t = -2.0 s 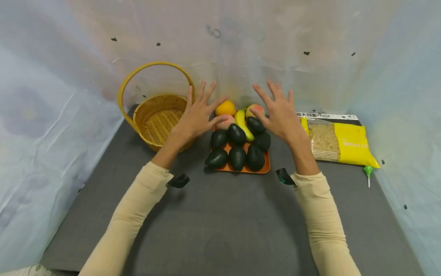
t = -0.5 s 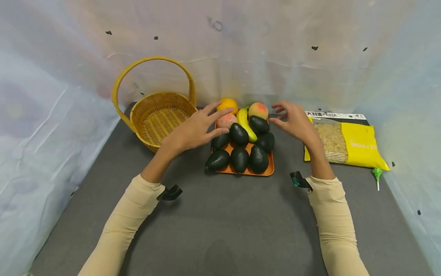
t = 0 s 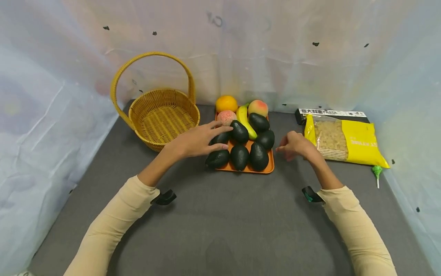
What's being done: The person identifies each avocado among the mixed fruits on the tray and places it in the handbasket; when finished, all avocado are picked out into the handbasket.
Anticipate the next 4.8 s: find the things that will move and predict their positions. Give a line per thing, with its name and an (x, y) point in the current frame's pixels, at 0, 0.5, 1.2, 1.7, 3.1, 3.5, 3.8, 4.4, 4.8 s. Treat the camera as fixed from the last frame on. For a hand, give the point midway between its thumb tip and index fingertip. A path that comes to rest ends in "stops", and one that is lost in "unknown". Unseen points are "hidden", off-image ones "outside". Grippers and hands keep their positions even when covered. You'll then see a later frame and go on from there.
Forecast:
dark green avocado: (218, 159) (218, 159) (218, 159) (222, 157) (219, 154) (218, 150) (217, 146) (199, 124) (183, 112)
left hand: (228, 139) (226, 147) (225, 154) (226, 156) (220, 155) (219, 151) (219, 144) (200, 121) (182, 110)
right hand: (275, 151) (270, 156) stops

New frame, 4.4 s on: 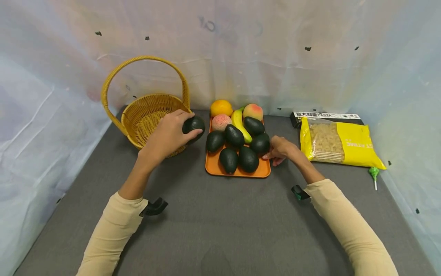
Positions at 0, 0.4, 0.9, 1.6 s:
dark green avocado: (193, 127) (176, 115) (159, 110) (147, 106)
left hand: (194, 124) (176, 113) (161, 106) (149, 104)

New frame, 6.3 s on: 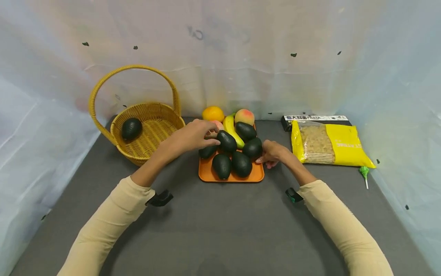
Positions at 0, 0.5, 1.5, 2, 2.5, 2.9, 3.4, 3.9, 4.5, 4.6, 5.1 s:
dark green avocado: (221, 166) (221, 166) (222, 166) (222, 167) (222, 167) (223, 166) (224, 166) (224, 164) (220, 154) (220, 153) (214, 142)
left hand: (216, 139) (221, 157) (221, 167) (220, 169) (221, 170) (221, 168) (222, 167) (222, 166) (220, 155) (220, 154) (213, 143)

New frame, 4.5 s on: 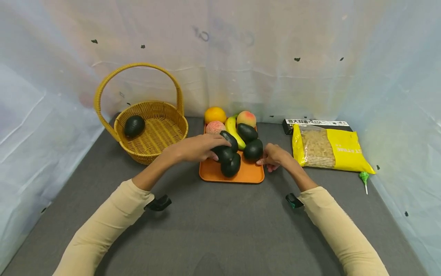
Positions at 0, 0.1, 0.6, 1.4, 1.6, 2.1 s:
dark green avocado: (222, 153) (222, 152) (216, 141) (183, 114) (178, 113) (164, 111)
left hand: (222, 154) (222, 153) (216, 142) (179, 117) (176, 116) (161, 112)

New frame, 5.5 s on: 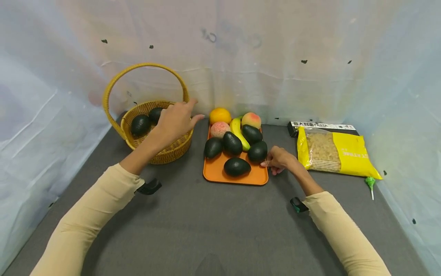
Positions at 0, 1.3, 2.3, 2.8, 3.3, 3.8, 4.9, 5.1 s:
dark green avocado: (237, 166) (237, 166) (237, 167) (237, 168) (239, 160) (237, 152) (205, 117) (198, 114)
left hand: (197, 111) (237, 162) (238, 169) (237, 169) (237, 163) (233, 152) (201, 118) (193, 116)

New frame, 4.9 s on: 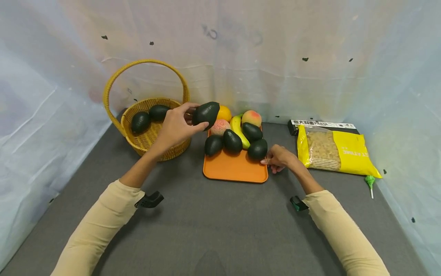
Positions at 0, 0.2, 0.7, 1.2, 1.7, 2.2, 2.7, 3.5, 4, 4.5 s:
dark green avocado: (205, 114) (198, 112) (171, 113) (161, 114) (161, 115) (161, 120) stops
left hand: (201, 116) (193, 113) (168, 115) (156, 116) (154, 119) (156, 123) (156, 125) (162, 120) (177, 103) (198, 116)

